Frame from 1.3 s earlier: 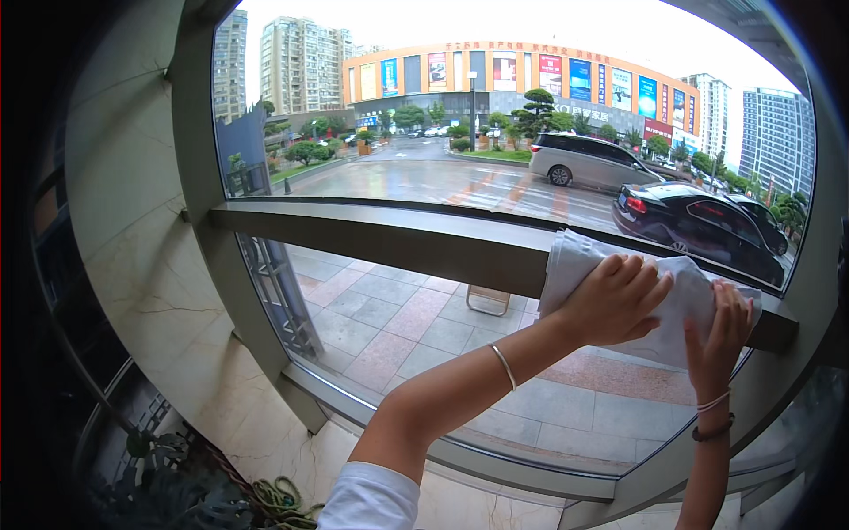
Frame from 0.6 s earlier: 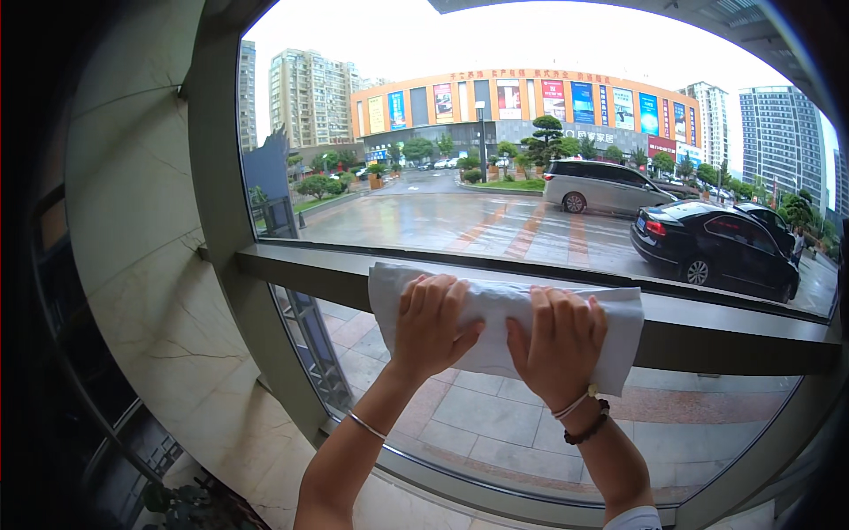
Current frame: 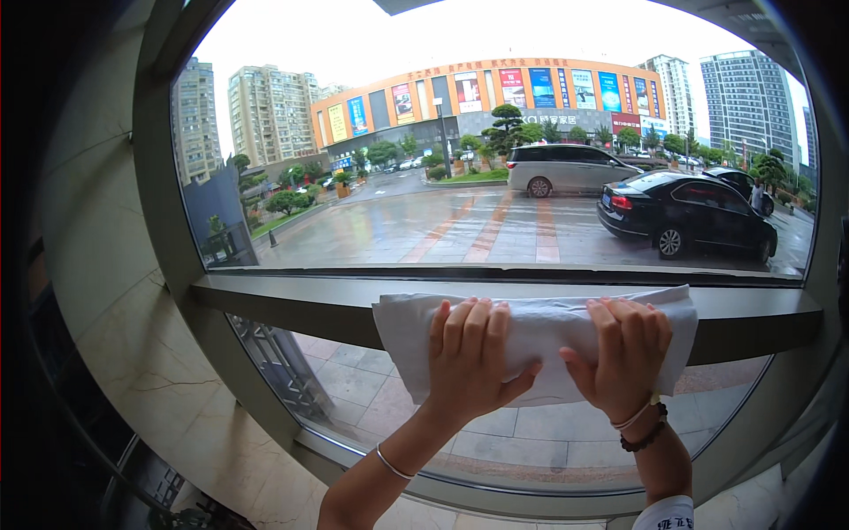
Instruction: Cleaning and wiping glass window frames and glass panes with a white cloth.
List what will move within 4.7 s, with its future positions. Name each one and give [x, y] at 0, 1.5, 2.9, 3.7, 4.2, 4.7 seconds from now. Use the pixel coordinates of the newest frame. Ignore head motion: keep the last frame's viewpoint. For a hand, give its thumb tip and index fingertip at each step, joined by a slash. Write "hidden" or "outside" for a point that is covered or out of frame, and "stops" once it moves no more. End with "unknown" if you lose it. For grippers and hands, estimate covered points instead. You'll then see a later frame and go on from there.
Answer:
white cleaning cloth: [537, 344] [516, 338] [748, 330] [698, 332] [511, 333] [383, 321]
left hand: [536, 358]/[505, 307] [491, 353]/[466, 303] [758, 352]/[764, 302] [702, 351]/[716, 300] [489, 362]/[450, 305] [339, 344]/[307, 293]
right hand: [562, 349]/[594, 310] [547, 323]/[567, 312] [796, 309]/[797, 303] [753, 310]/[756, 300] [516, 331]/[535, 309] [368, 330]/[373, 297]

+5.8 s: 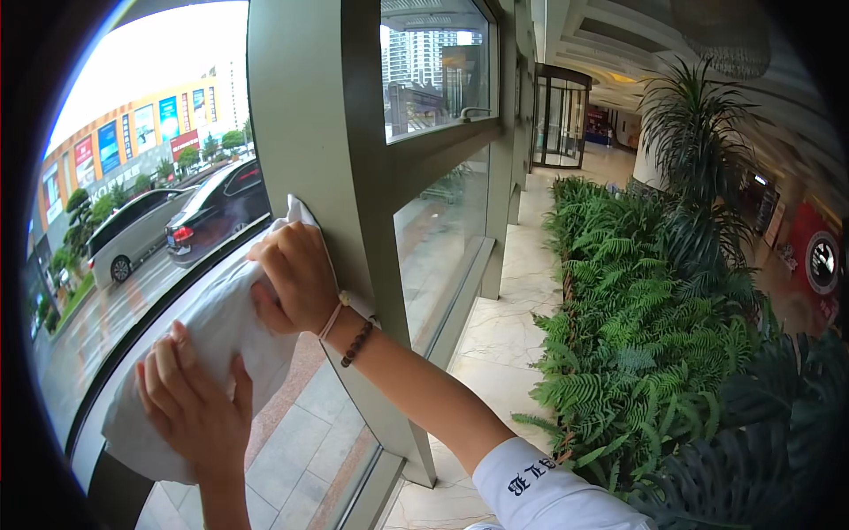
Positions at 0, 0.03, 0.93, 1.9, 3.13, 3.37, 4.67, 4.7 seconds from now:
white cleaning cloth: [219, 342] [222, 342] hidden outside outside outside outside outside
right hand: [250, 292]/[250, 259] [257, 286]/[257, 255] [86, 451]/[93, 459] outside outside outside outside outside

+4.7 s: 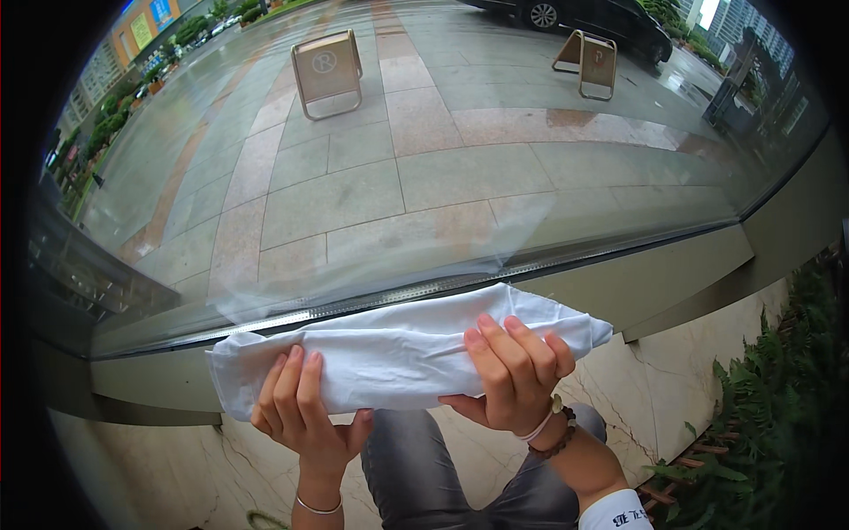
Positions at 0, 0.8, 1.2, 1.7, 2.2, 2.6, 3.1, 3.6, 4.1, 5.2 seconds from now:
white cleaning cloth: [403, 351] [410, 353] [492, 335] [472, 343] [417, 355] [424, 356] [433, 350] [451, 349] [421, 359] [544, 313]
left hand: [368, 405]/[311, 358] [354, 409]/[302, 374] [461, 384]/[435, 352] [431, 394]/[413, 366] [387, 396]/[362, 370] [395, 398]/[373, 366] [402, 388]/[383, 354] [449, 380]/[427, 344] [392, 397]/[362, 362] [458, 374]/[471, 327]
right hand: [439, 397]/[474, 339] [435, 396]/[464, 339] [550, 362]/[569, 305] [543, 369]/[562, 315] [491, 395]/[493, 351] [507, 380]/[506, 344] [492, 380]/[497, 359] [537, 353]/[544, 353] [486, 359]/[488, 357] [557, 338]/[568, 305]

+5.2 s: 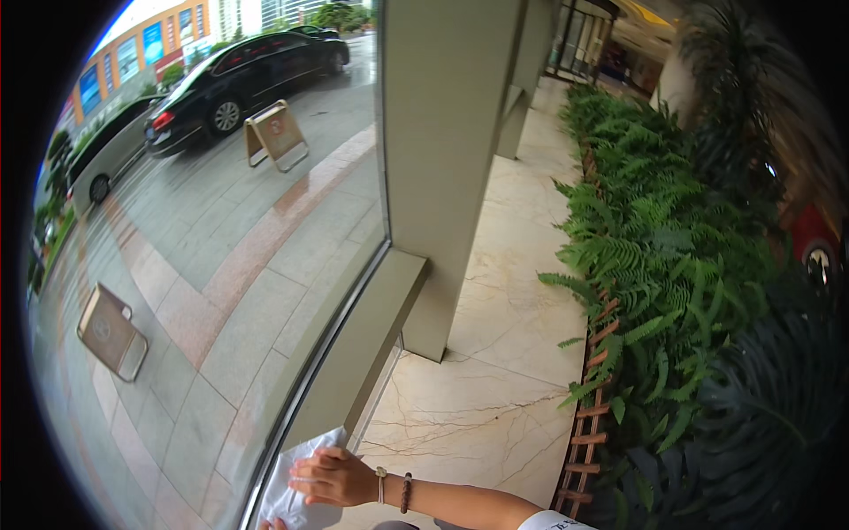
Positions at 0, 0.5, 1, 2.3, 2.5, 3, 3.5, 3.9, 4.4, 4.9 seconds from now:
white cleaning cloth: [297, 484] [288, 498] [293, 497] [344, 389] [351, 379] [324, 441] [310, 473] [328, 419] [339, 396] [332, 406]
left hand: outside/[277, 521] outside/[269, 519] [320, 529]/[275, 503] [389, 469]/[358, 414] [392, 461]/[363, 406] [364, 518]/[340, 473] outside/[327, 512] [369, 495]/[351, 459] [385, 465]/[363, 427] [375, 483]/[354, 451]
right hand: [307, 500]/[291, 483] [303, 496]/[292, 488] [318, 484]/[306, 480] [389, 372]/[345, 359] [390, 367]/[350, 347] [355, 471]/[316, 431] [340, 500]/[301, 466] [354, 432]/[325, 391] [360, 405]/[338, 358] [354, 428]/[334, 377]

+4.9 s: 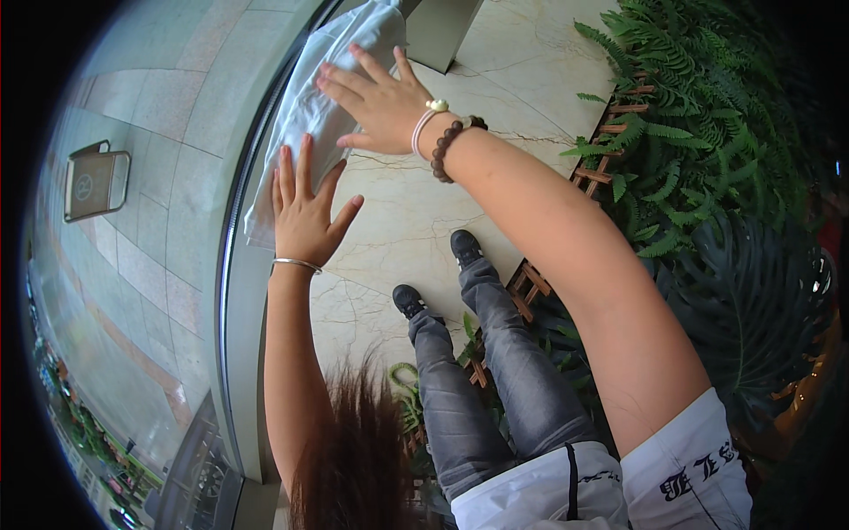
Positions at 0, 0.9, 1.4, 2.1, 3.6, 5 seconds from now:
white cleaning cloth: [316, 114] [289, 183] [292, 185] [286, 230] [308, 129] [276, 224]
left hand: [359, 200]/[338, 164] [343, 283]/[315, 250] [357, 258]/[323, 219] [332, 297]/[312, 261] [371, 209]/[351, 170] [310, 328]/[285, 287]
right hand: [340, 136]/[320, 81] [307, 240]/[272, 202] [321, 206]/[292, 173] [509, 352]/[519, 365] [420, 162]/[404, 118] [294, 286]/[256, 246]

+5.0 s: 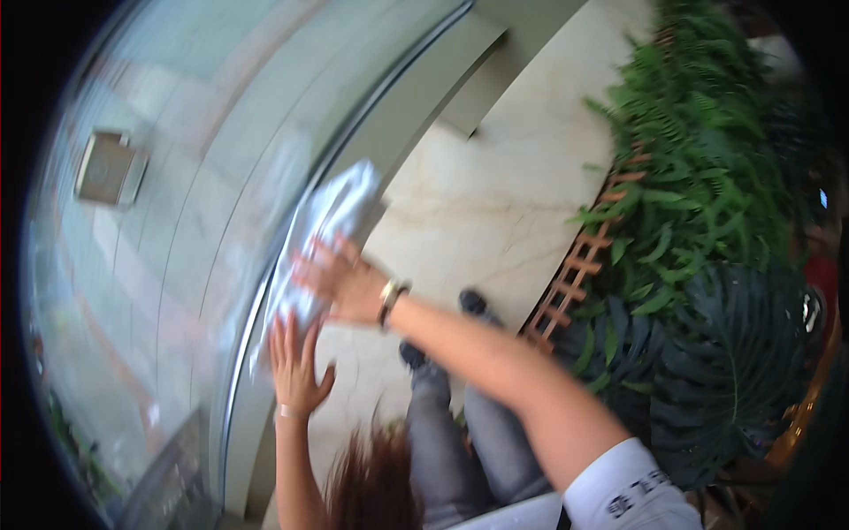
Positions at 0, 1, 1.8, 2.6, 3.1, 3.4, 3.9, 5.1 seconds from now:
white cleaning cloth: [313, 254] [384, 141] [329, 227] [311, 295] [594, 243] [675, 153] hidden hidden
left hand: [329, 364]/[314, 317] [370, 204]/[378, 154] [321, 318]/[313, 271] [295, 342]/[289, 337] [541, 281]/[533, 270] [655, 170]/[656, 153] unknown
right hand: [321, 319]/[293, 270] [392, 175]/[380, 126] [332, 292]/[309, 242] [359, 262]/[359, 260] [628, 220]/[629, 219] [691, 188]/[694, 189] unknown

